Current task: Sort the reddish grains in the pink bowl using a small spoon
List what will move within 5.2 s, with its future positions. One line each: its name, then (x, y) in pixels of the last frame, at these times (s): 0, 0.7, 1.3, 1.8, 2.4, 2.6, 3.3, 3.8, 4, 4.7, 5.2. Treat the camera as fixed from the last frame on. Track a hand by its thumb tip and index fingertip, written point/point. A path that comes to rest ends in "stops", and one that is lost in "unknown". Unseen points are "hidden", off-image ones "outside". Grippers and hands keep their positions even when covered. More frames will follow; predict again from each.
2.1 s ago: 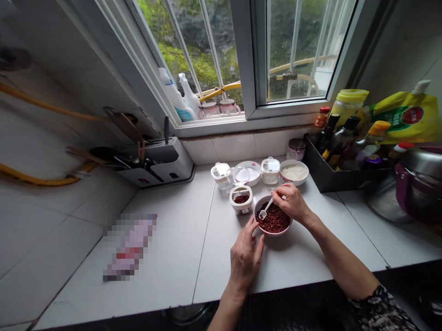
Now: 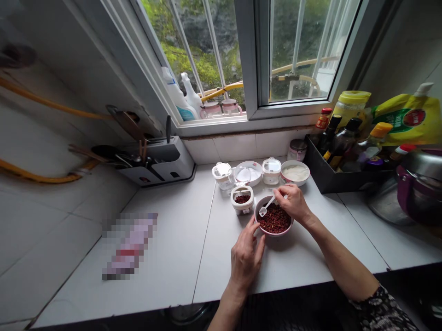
small white plastic spoon: (268, 205) (257, 188) (271, 203) (269, 204) (266, 207) (267, 206) (269, 190) (255, 195) (269, 197) (270, 210) (269, 212)
right hand: (273, 189)/(278, 202) (264, 180)/(266, 191) (275, 189)/(279, 200) (273, 189)/(278, 201) (268, 194)/(275, 205) (271, 190)/(278, 203) (278, 179)/(278, 193) (262, 193)/(260, 200) (277, 184)/(277, 195) (271, 193)/(280, 205) (270, 195)/(281, 207)

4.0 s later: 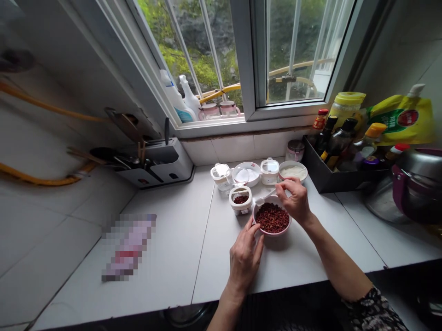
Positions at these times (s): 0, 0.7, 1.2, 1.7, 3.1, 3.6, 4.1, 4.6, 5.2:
small white plastic spoon: (267, 197) (268, 210) (267, 212) (267, 209) (267, 207) (267, 196) (251, 195) (267, 205) (266, 204)
right hand: (275, 184)/(275, 195) (269, 193)/(278, 205) (268, 195)/(279, 207) (272, 191)/(277, 203) (271, 190)/(278, 204) (274, 181)/(279, 196) (259, 194)/(259, 201) (270, 193)/(277, 204) (272, 189)/(279, 202)

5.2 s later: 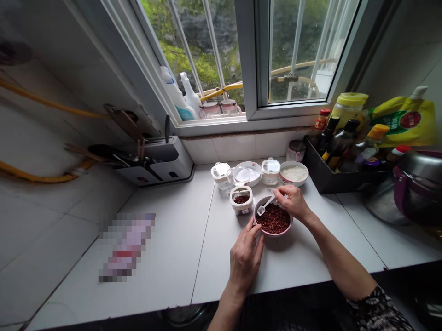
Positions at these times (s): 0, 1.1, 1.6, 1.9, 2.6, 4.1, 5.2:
small white plastic spoon: (267, 204) (258, 186) (267, 201) (271, 201) (269, 202) (268, 197) (272, 201)
right hand: (273, 189)/(280, 203) (268, 176)/(270, 190) (276, 187)/(279, 200) (275, 190)/(280, 201) (274, 189)/(277, 200) (276, 181)/(280, 195) (273, 193)/(279, 204)

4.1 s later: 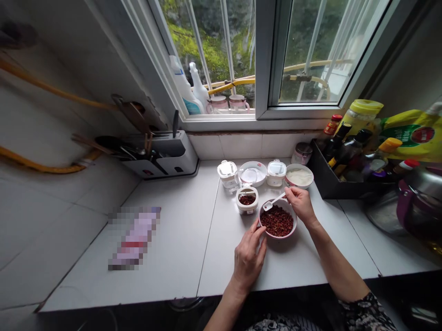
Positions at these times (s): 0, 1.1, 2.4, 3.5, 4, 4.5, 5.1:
small white plastic spoon: (274, 200) (277, 205) (275, 208) (259, 195) (272, 208) (274, 206) (273, 204)
right hand: (283, 186)/(286, 199) (279, 197)/(284, 208) (281, 194)/(285, 205) (266, 193)/(266, 200) (277, 196)/(282, 207) (281, 192)/(285, 204) (282, 191)/(284, 203)

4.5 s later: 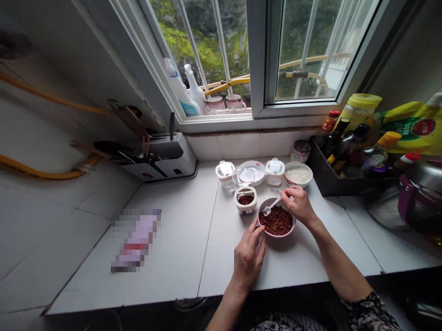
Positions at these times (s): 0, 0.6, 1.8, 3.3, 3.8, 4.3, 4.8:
small white plastic spoon: (273, 205) (272, 203) (265, 190) (270, 209) stops
right hand: (279, 191)/(284, 203) (280, 189)/(283, 202) (278, 180)/(277, 192) (274, 195)/(279, 206) (275, 194)/(280, 206) stops

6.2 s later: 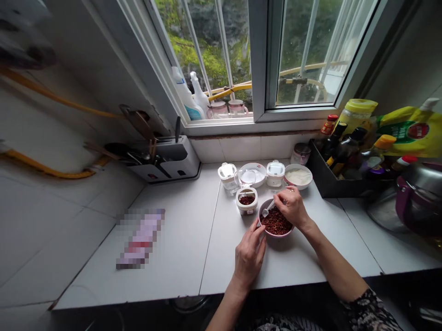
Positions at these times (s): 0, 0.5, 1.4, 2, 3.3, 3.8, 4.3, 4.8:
small white plastic spoon: (270, 207) (270, 209) (272, 207) (272, 207) (272, 207) (272, 206) (263, 189) (264, 189)
right hand: (274, 195)/(277, 205) (272, 196)/(276, 206) (279, 192)/(283, 203) (278, 193)/(282, 204) (277, 193)/(282, 203) (278, 191)/(283, 203) (274, 178)/(274, 190) (275, 181)/(274, 190)

